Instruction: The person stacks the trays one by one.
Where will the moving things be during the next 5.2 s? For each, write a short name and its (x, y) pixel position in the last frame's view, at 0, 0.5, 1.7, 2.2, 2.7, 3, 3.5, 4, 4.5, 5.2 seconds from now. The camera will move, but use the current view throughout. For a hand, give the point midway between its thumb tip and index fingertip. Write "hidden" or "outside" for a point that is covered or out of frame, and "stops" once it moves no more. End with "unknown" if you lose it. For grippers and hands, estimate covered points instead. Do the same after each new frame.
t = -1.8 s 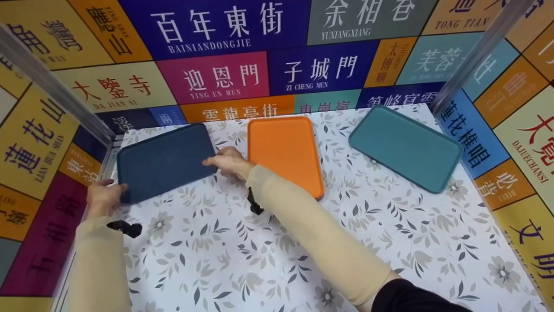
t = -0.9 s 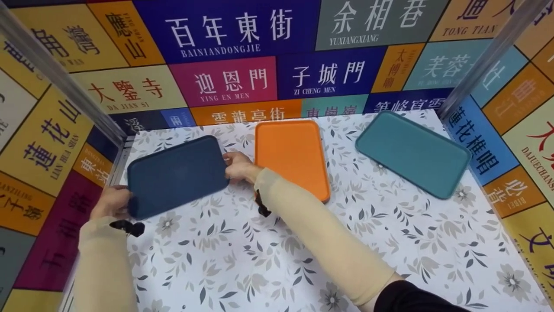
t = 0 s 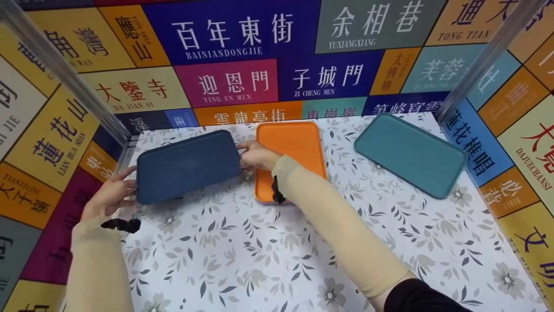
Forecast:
dark blue tray: (189, 166) (207, 156) (226, 143) (233, 146) (239, 149) (239, 154) (245, 161) (269, 155) (292, 155) (292, 158)
left hand: (143, 171) (162, 162) (186, 155) (194, 160) (200, 166) (200, 157) (219, 153) (239, 152) (264, 153) (265, 155)
right hand: (245, 154) (262, 141) (270, 139) (264, 149) (273, 149) (277, 150) (286, 146) (307, 135) (329, 139) (328, 145)

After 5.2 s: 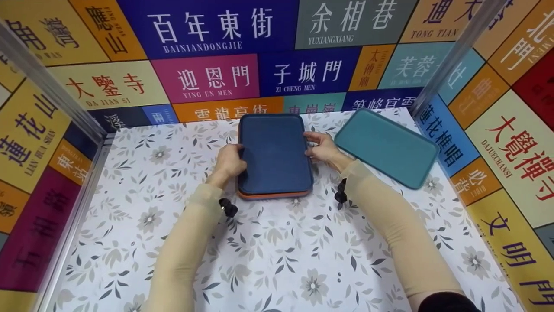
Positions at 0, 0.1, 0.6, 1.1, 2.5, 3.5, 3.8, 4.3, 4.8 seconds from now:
left hand: (248, 151) (249, 151) (244, 152) (249, 145) (327, 137) (339, 133) (343, 133) (342, 134) (337, 138)
right hand: (310, 140) (310, 140) (307, 142) (314, 146) (422, 151) (436, 164) (434, 165) stops

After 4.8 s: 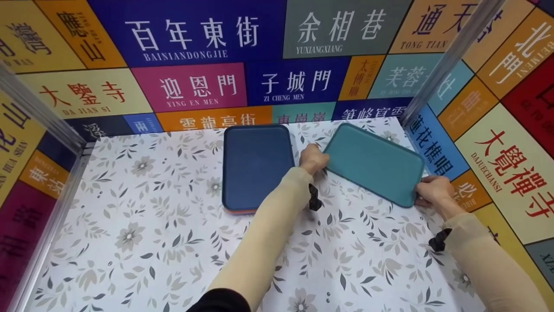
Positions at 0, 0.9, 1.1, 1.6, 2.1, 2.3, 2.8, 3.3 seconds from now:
teal tray: (373, 164) (371, 162) (365, 159) (362, 157) (348, 161) (336, 160) (315, 153) hidden
left hand: (327, 149) (328, 143) (324, 142) (316, 138) (304, 143) (293, 142) (267, 143) unknown
right hand: (423, 181) (421, 176) (417, 174) (417, 166) (403, 169) (392, 169) (370, 161) unknown

